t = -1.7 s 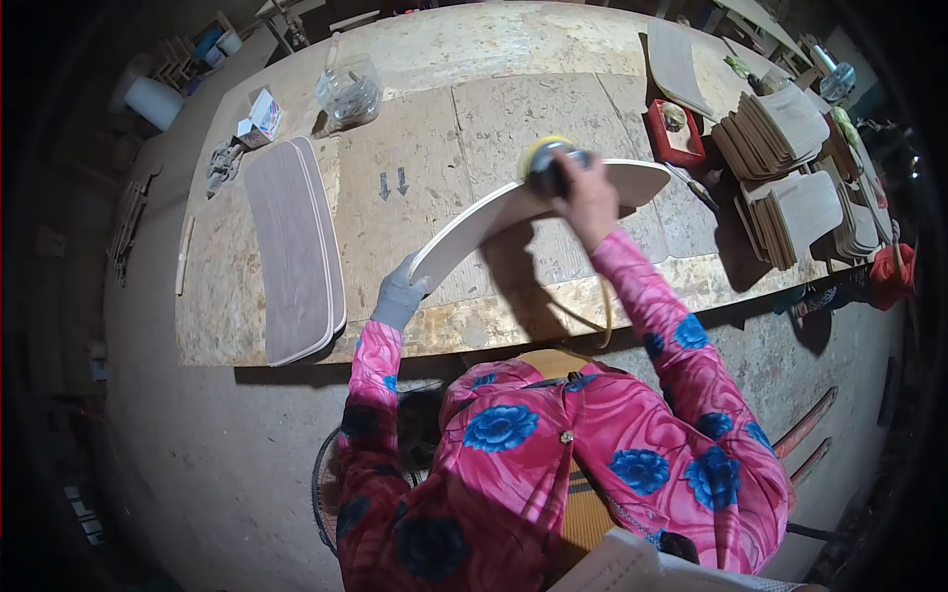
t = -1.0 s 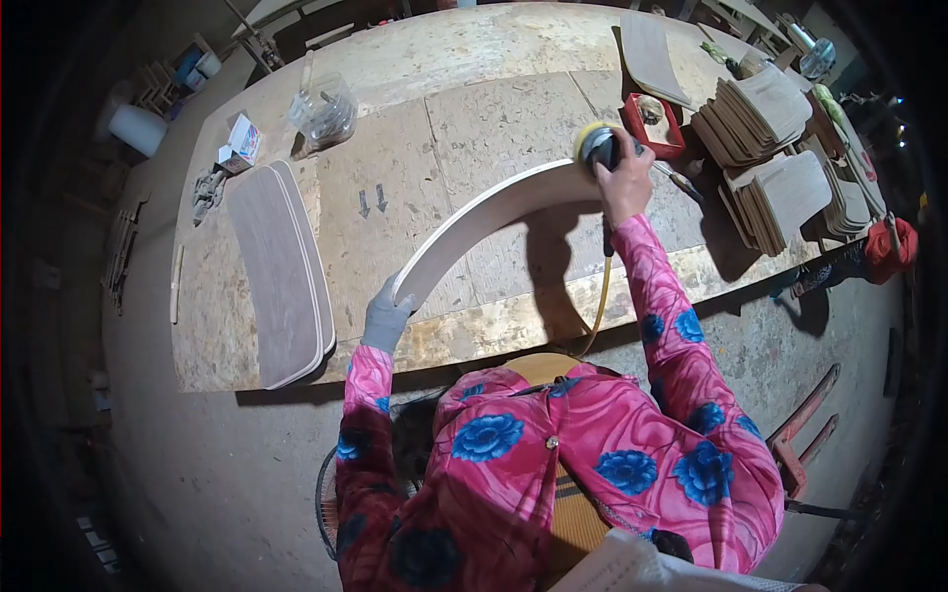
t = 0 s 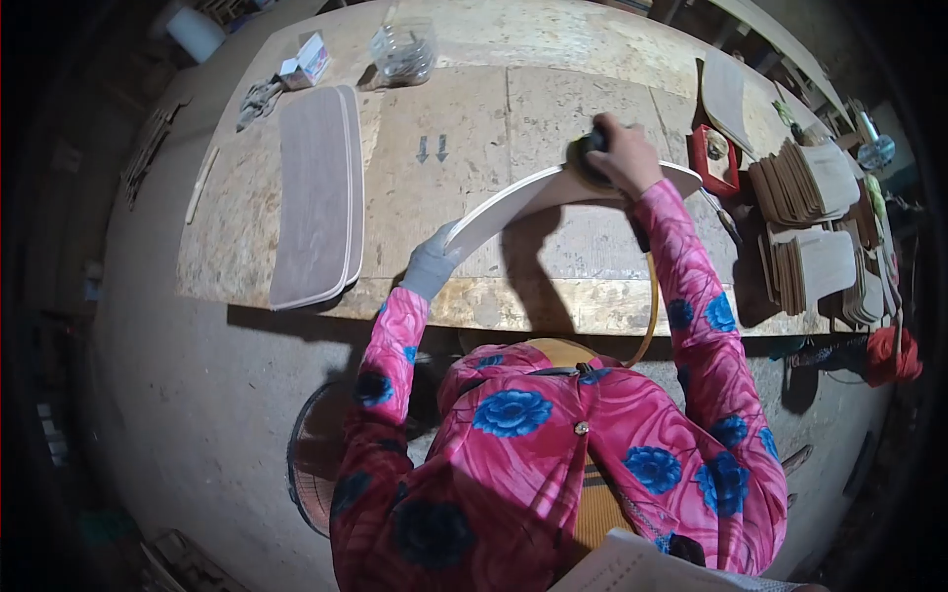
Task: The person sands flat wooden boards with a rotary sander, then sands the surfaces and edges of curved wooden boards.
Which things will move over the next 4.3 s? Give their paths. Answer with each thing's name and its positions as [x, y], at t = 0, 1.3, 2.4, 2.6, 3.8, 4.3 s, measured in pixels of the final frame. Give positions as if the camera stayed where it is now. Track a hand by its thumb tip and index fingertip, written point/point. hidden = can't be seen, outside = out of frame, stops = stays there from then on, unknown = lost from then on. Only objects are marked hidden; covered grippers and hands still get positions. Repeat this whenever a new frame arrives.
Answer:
curved wooden board: [551, 189] [586, 176] [584, 215] [578, 221] [564, 178] [553, 188]
rotary sander with yellow pad: [592, 158] [525, 171] [685, 204] [694, 218] [494, 177] [601, 161]
left hand: [459, 252]/[457, 222] [467, 245]/[460, 219] [496, 275]/[490, 250] [492, 283]/[493, 258] [457, 236]/[452, 216] [466, 247]/[461, 220]
right hand: [595, 155]/[599, 121] [522, 174]/[516, 140] [691, 201]/[704, 174] [694, 207]/[702, 183] [492, 193]/[480, 155] [599, 153]/[600, 123]

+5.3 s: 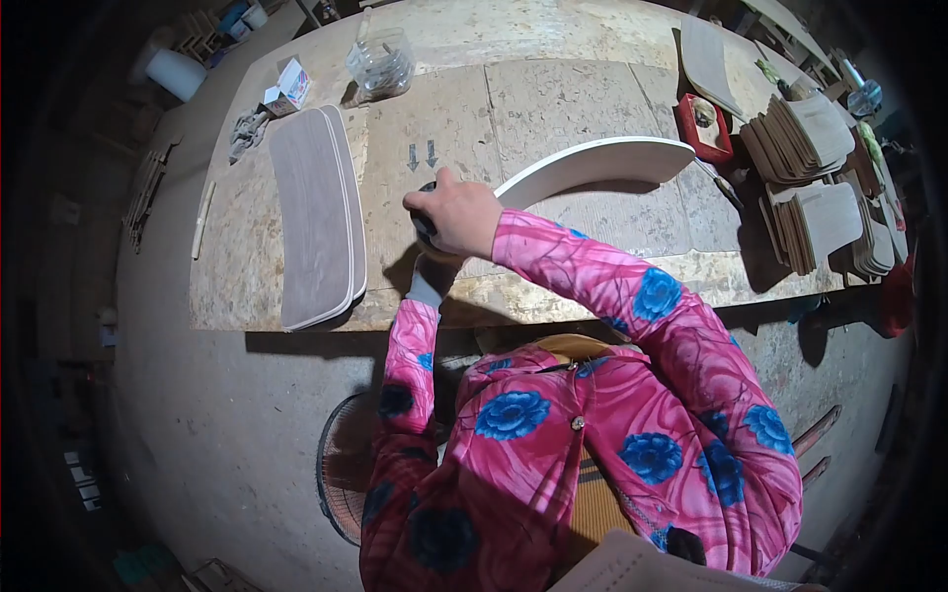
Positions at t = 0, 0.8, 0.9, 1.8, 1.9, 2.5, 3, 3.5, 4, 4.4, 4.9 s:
curved wooden board: [536, 179] [568, 161] [563, 160] [571, 170] [582, 173] [652, 244] [673, 255] [668, 257] [673, 266] stops
rotary sander with yellow pad: [432, 222] [518, 160] [514, 154] [764, 230] [771, 250] [737, 296] [744, 362] [757, 317] [745, 365] [741, 344] [735, 341]
left hand: [463, 245]/[456, 225] [461, 253]/[454, 233] [460, 254]/[452, 235] [573, 161]/[565, 145] [591, 164]/[582, 150] [675, 256]/[677, 246] [675, 253]/[671, 241] [671, 253]/[667, 237] [669, 269]/[665, 255] stops
right hand: [431, 228]/[414, 203] [519, 164]/[504, 136] [517, 160]/[502, 132] [765, 236]/[782, 209] [771, 256]/[790, 232] [732, 302]/[753, 278] [753, 364]/[759, 356] [757, 325]/[775, 301] [750, 368]/[765, 355] [743, 344]/[759, 328] [735, 346]/[755, 327]

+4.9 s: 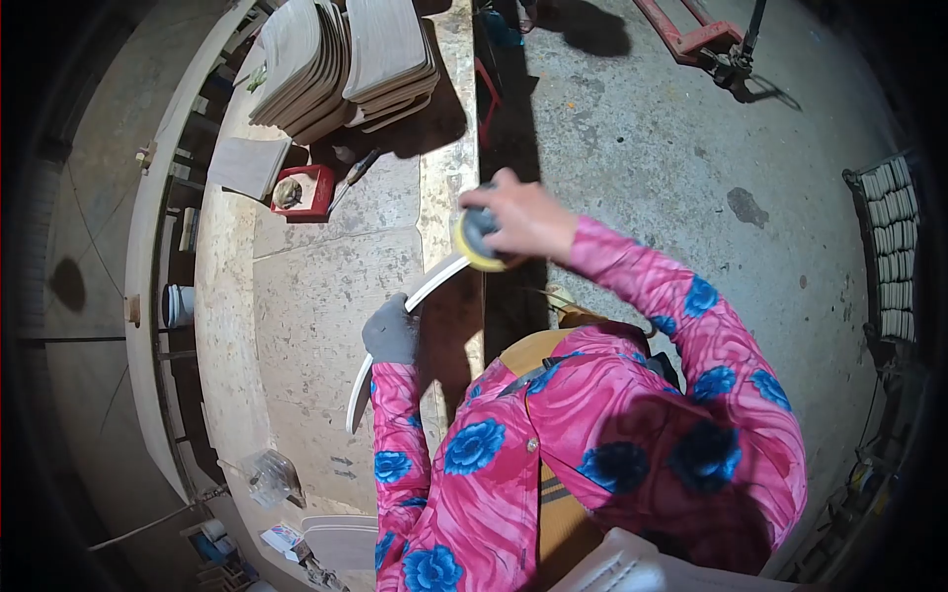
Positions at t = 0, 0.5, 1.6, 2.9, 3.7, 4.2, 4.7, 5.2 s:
curved wooden board: [415, 299] [407, 282] [418, 254] [419, 260] [436, 265] stops
rotary sander with yellow pad: [483, 237] [535, 197] [494, 185] [522, 205] [513, 202] [506, 184] [490, 165] [502, 184]
left hand: [418, 302]/[405, 306] [405, 291]/[392, 290] [431, 250]/[415, 247] [430, 255]/[412, 250] [434, 228]/[425, 223] [437, 233]/[426, 226] [431, 235]/[426, 225] [428, 236]/[420, 225]
right hand: [490, 237]/[468, 202] [541, 188]/[533, 169] [499, 184]/[493, 148] [526, 195]/[526, 175] [514, 188]/[514, 176] [507, 177]/[501, 159] [491, 164]/[484, 134] [505, 177]/[499, 158]

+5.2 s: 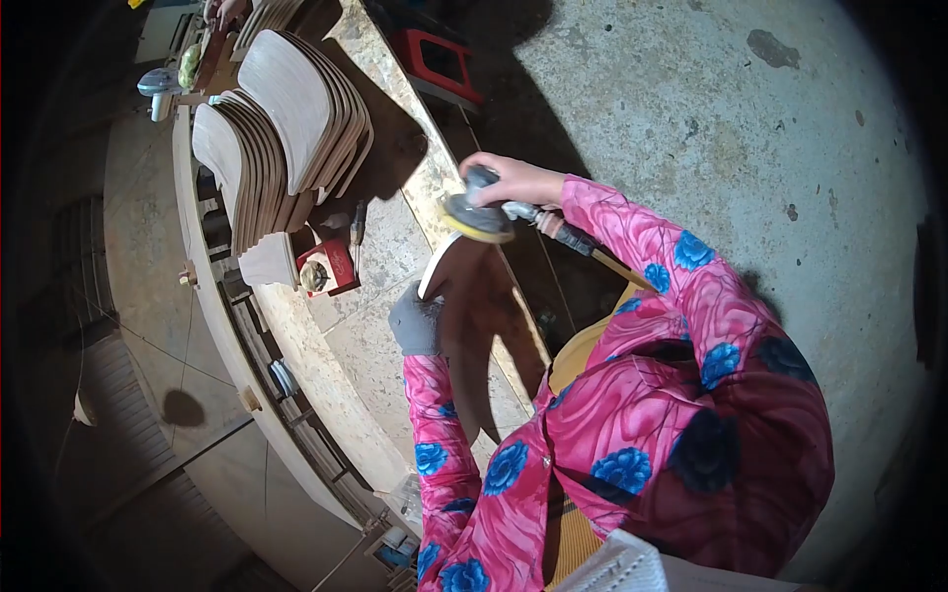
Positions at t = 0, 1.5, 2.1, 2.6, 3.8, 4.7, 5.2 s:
curved wooden board: [459, 318] [443, 336] [443, 339] [467, 305] [462, 280] [453, 308] [441, 321]
rotary sander with yellow pad: [478, 209] [420, 255] [448, 222] [473, 184] [483, 167] [425, 208] [397, 374]
left hand: [438, 291]/[427, 282] [426, 354]/[413, 346] [426, 350]/[414, 343] [447, 252]/[438, 240] [447, 254]/[435, 241] [436, 283]/[423, 274] [442, 401]/[431, 396]
right hand: [475, 204]/[463, 177] [408, 251]/[379, 228] [446, 219]/[415, 194] [477, 183]/[450, 146] [481, 161]/[459, 144] [419, 208]/[381, 190] [406, 392]/[379, 398]

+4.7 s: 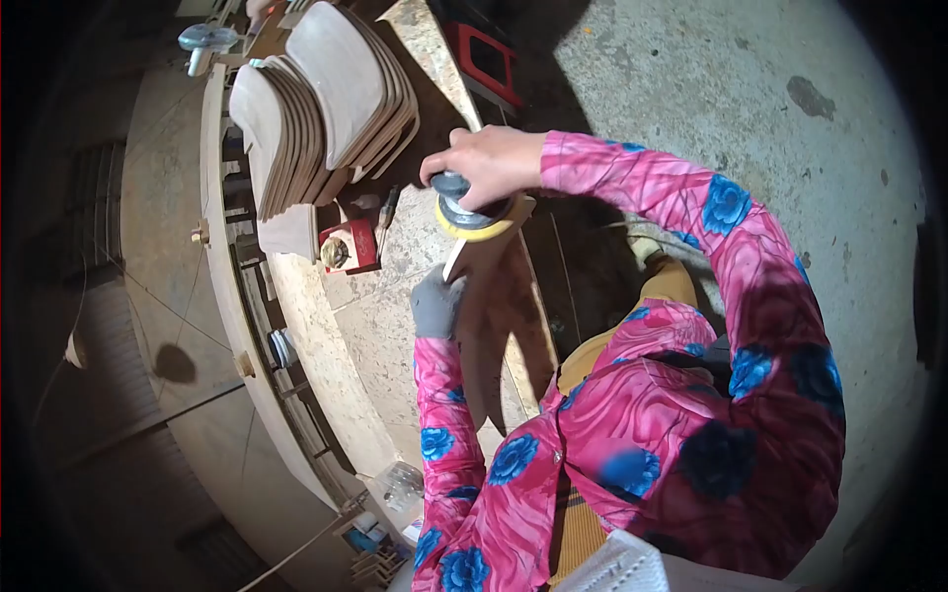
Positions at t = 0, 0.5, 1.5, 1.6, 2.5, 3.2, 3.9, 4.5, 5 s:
curved wooden board: [477, 303] [460, 314] [453, 350] [449, 341] [469, 305] [476, 295] [455, 299] [455, 372] [449, 370]
rotary sander with yellow pad: [472, 204] [413, 360] [419, 292] [442, 239] [482, 180] [441, 209] [472, 183] [406, 401] [426, 297]
left hand: [464, 278]/[452, 267] [448, 393]/[437, 387] [446, 394]/[436, 391] [447, 393]/[437, 391] [453, 277]/[443, 267] [462, 263]/[452, 247] [455, 282]/[449, 272] [460, 429]/[452, 428] [455, 430]/[447, 427]
right hand: [467, 204]/[432, 180] [420, 378]/[392, 381] [420, 292]/[395, 276] [432, 232]/[415, 208] [470, 179]/[456, 155] [438, 208]/[405, 187] [469, 177]/[447, 149] [413, 407]/[392, 402] [421, 296]/[392, 270]

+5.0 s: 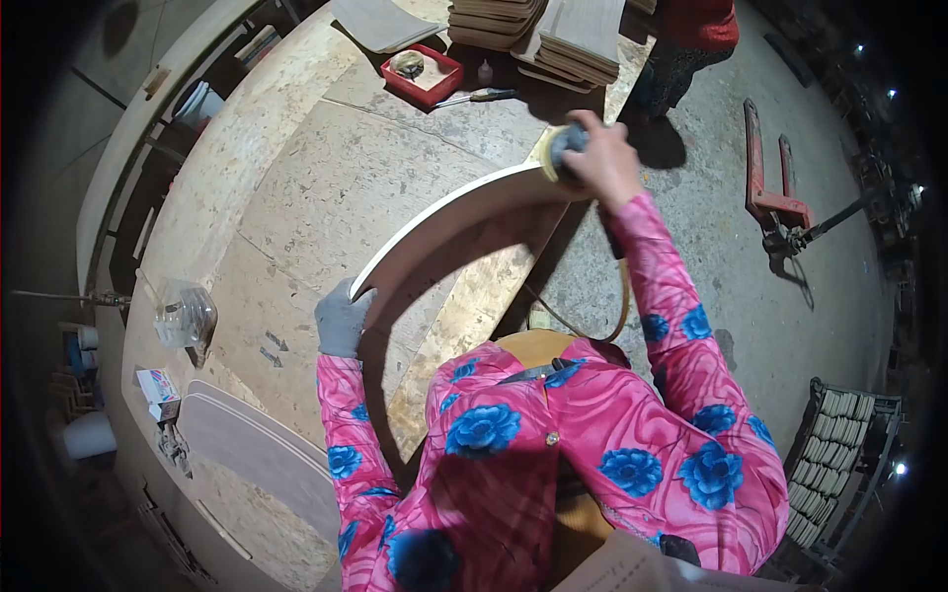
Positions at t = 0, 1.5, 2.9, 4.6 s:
curved wooden board: [437, 229] [437, 230] [439, 245] [339, 247]
rotary sander with yellow pad: [566, 157] [339, 290] [422, 219] [447, 272]
left hand: [371, 290]/[359, 281] [367, 313]/[354, 298] [365, 317]/[350, 303] [414, 223]/[378, 201]
right hand: [570, 152]/[576, 119] [346, 285]/[321, 252] [420, 217]/[401, 182] [614, 356]/[605, 348]

